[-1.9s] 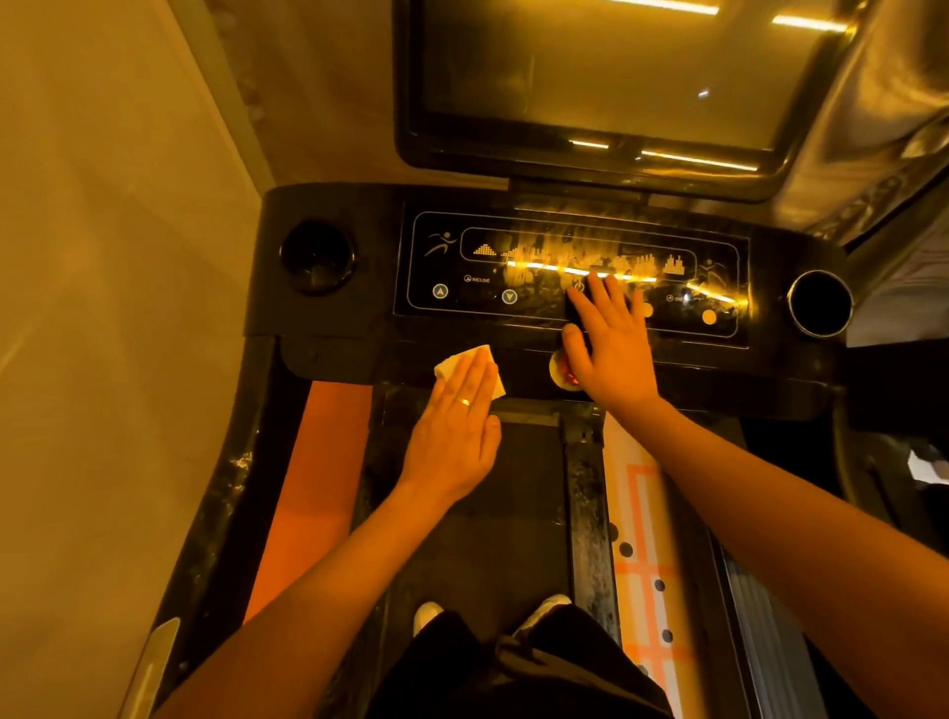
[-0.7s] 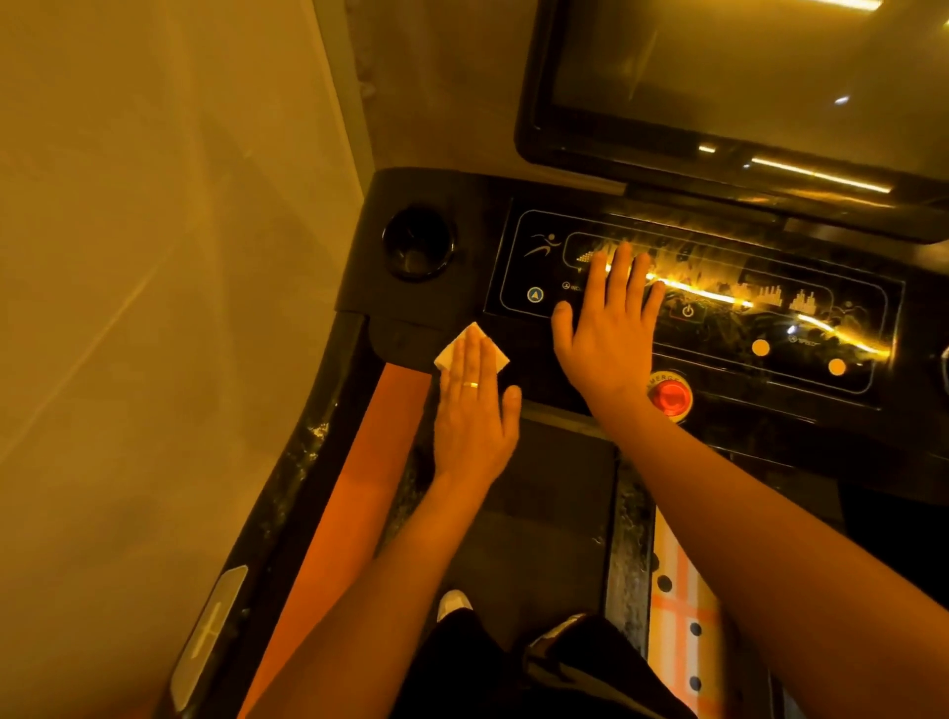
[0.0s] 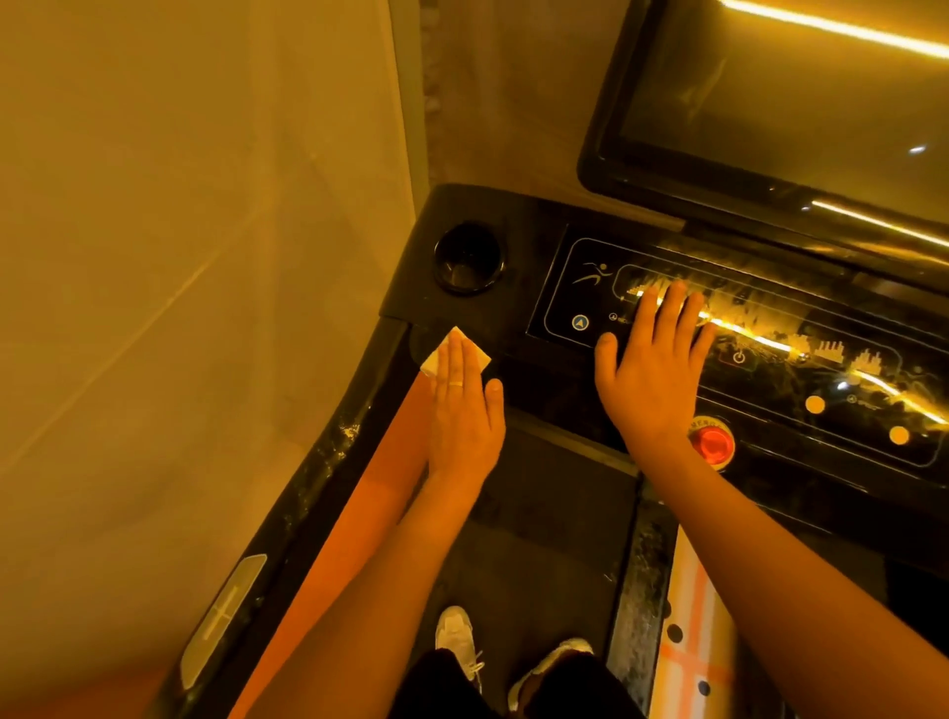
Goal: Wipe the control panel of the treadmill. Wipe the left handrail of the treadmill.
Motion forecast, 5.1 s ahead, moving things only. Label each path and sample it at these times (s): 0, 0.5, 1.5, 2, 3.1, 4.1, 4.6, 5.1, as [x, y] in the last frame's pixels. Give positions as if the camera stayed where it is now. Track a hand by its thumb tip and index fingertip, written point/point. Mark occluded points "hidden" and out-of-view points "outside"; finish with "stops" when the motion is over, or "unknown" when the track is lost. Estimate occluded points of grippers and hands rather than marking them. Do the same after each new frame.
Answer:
folded white wipe: [455, 357] [434, 343] [356, 358] [382, 352] [383, 348] [366, 373] [349, 401] [332, 434]
left hand: [488, 377]/[456, 336] [460, 359]/[451, 330] [358, 374]/[355, 345] [381, 365]/[384, 339] [376, 356]/[384, 332] [372, 383]/[365, 358] [359, 403]/[375, 392] [331, 439]/[337, 433]
right hand: [614, 334]/[660, 291] [614, 335]/[654, 291] [433, 389]/[424, 342] [406, 349]/[408, 307] [411, 361]/[411, 302] stops

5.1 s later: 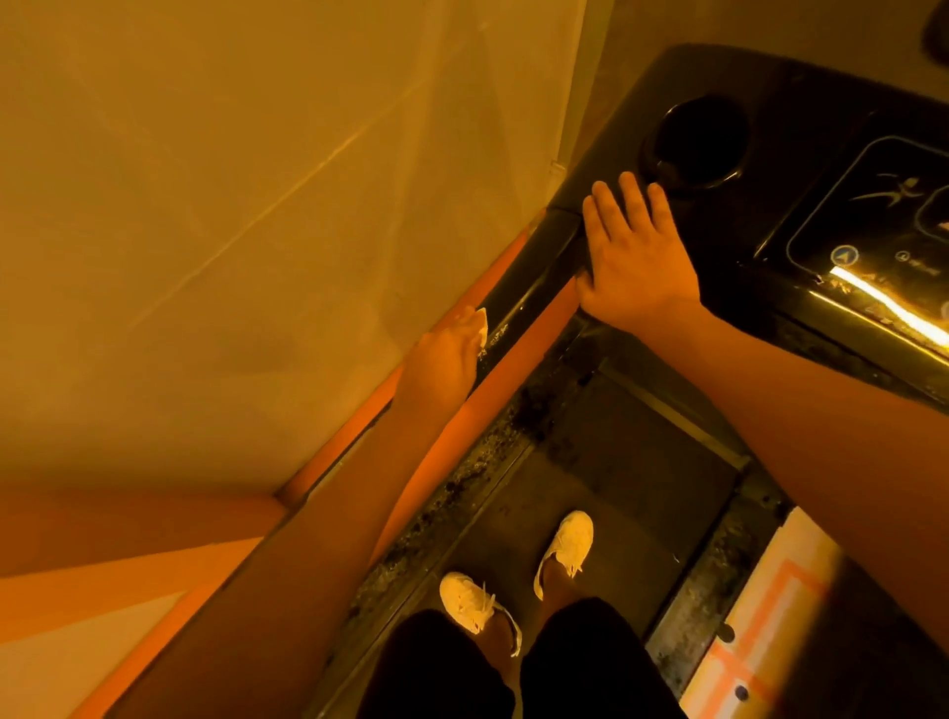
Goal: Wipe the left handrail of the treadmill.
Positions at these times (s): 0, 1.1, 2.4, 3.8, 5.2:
folded white wipe: [477, 328] [428, 381] [362, 442] [268, 549] [144, 693]
left hand: [478, 332]/[481, 329] [429, 384]/[433, 371] [367, 452]/[367, 411] [275, 570]/[276, 517] outside/[143, 660]
right hand: [582, 268]/[599, 194] [577, 269]/[599, 203] [439, 357]/[442, 343] [443, 358]/[441, 337] [330, 516]/[323, 470]

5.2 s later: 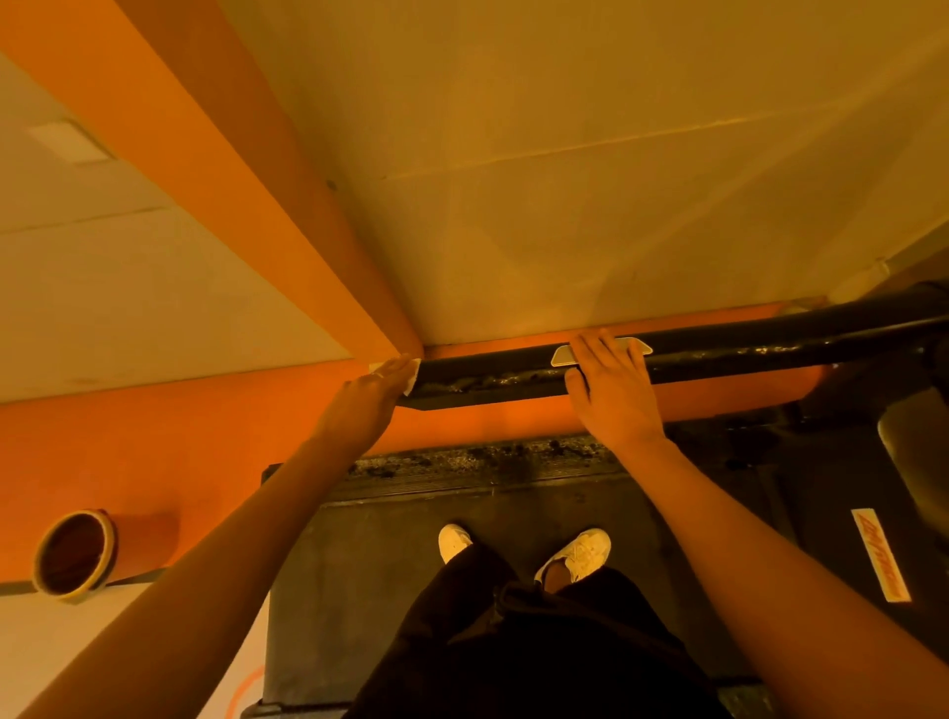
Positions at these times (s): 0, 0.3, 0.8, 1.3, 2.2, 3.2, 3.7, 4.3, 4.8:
folded white wipe: [403, 374] [434, 370] [435, 373] [464, 367] [536, 357] [750, 334] [833, 321] [853, 318] [903, 322]
left hand: [389, 389]/[413, 357] [421, 385]/[445, 352] [423, 407]/[452, 357] [450, 390]/[480, 349] [518, 382]/[529, 344] [689, 351]/[702, 323] [717, 355]/[727, 329] [709, 386]/[746, 339] [714, 392]/[748, 338]
right hand: [575, 368]/[577, 340] [575, 368]/[577, 339] [575, 368]/[577, 340] [574, 368]/[574, 341] [553, 358]/[546, 330] [782, 375]/[778, 328] [834, 356]/[851, 312] [837, 328]/[869, 325] [883, 339]/[921, 335]

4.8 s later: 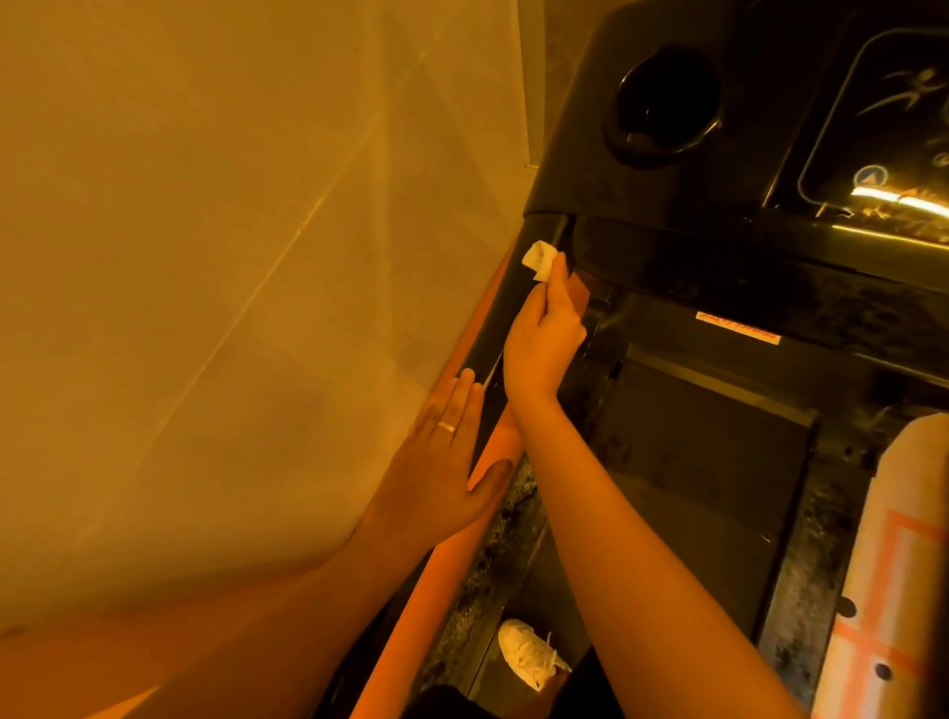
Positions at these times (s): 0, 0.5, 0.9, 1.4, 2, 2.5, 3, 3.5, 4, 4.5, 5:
folded white wipe: [541, 261] [515, 290] [530, 268] [550, 268] [540, 284] [528, 311] [525, 316] [536, 297] [523, 313] stops
left hand: [504, 453]/[472, 383] [498, 448]/[473, 382] [495, 448]/[473, 384] [497, 447]/[470, 383] [493, 442]/[470, 384] [484, 432]/[468, 383] [482, 434]/[467, 385] [425, 521]/[424, 463] [421, 522]/[418, 469] stops
right hand: [545, 286]/[563, 255] [495, 320]/[532, 276] [535, 275]/[562, 259] [546, 284]/[559, 260] [529, 305]/[553, 276] [518, 335]/[544, 302] [516, 343]/[539, 308] [529, 307]/[544, 289] [526, 316]/[546, 298] [517, 328]/[541, 308] [515, 325]/[539, 302]

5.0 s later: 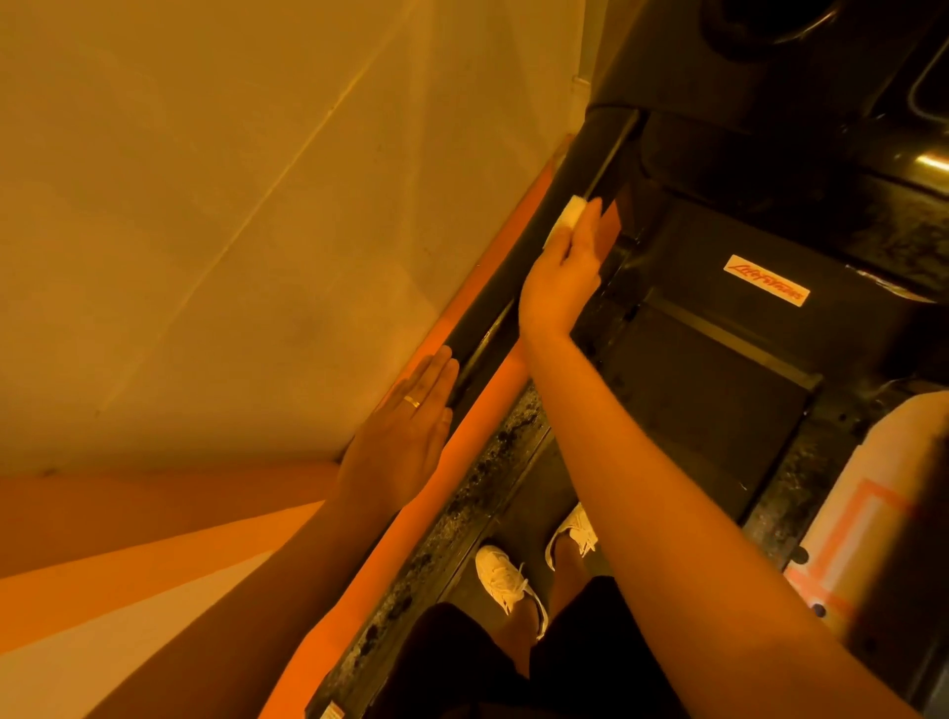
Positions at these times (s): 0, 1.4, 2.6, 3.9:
folded white wipe: [568, 219] [541, 259] [483, 351] [424, 435]
left hand: [447, 405]/[447, 359] [424, 442]/[433, 395] [409, 451]/[425, 406] [345, 545]/[358, 497]
right hand: [564, 227]/[590, 208] [537, 271]/[565, 247] [480, 365]/[507, 337] [416, 455]/[449, 418]

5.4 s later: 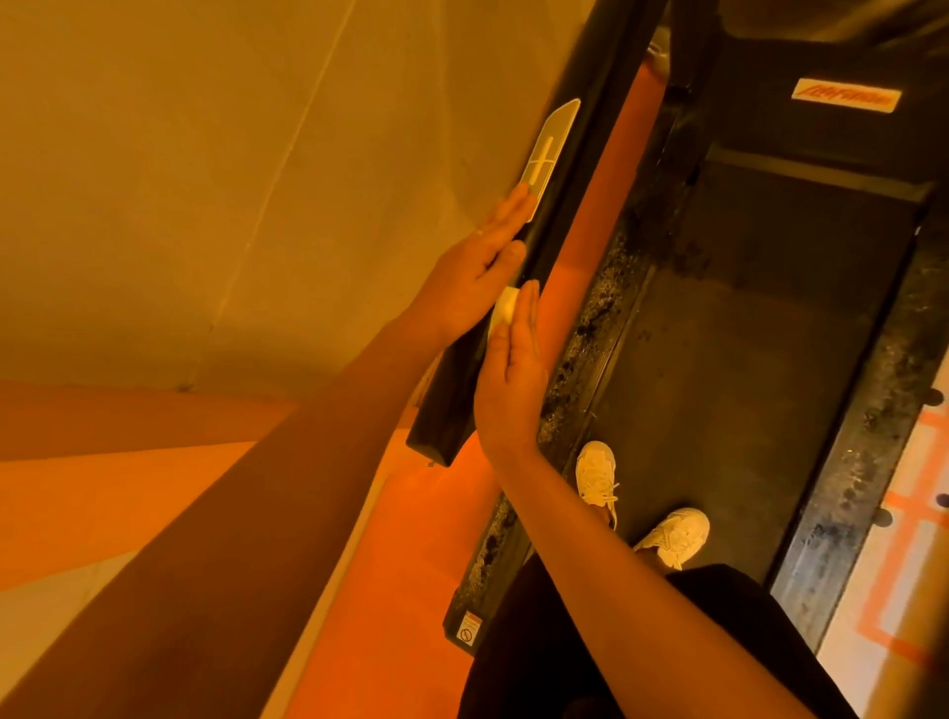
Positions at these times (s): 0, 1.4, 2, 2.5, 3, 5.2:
folded white wipe: [506, 308] [470, 394] [507, 343] [653, 104] outside hidden
left hand: [523, 241]/[531, 198] [523, 245]/[526, 202] [518, 247]/[521, 201] [584, 129]/[594, 78] [636, 16]/outside unknown
right hand: [500, 327]/[526, 288] [458, 408]/[493, 369] [502, 359]/[526, 318] [653, 113]/[670, 59] outside unknown

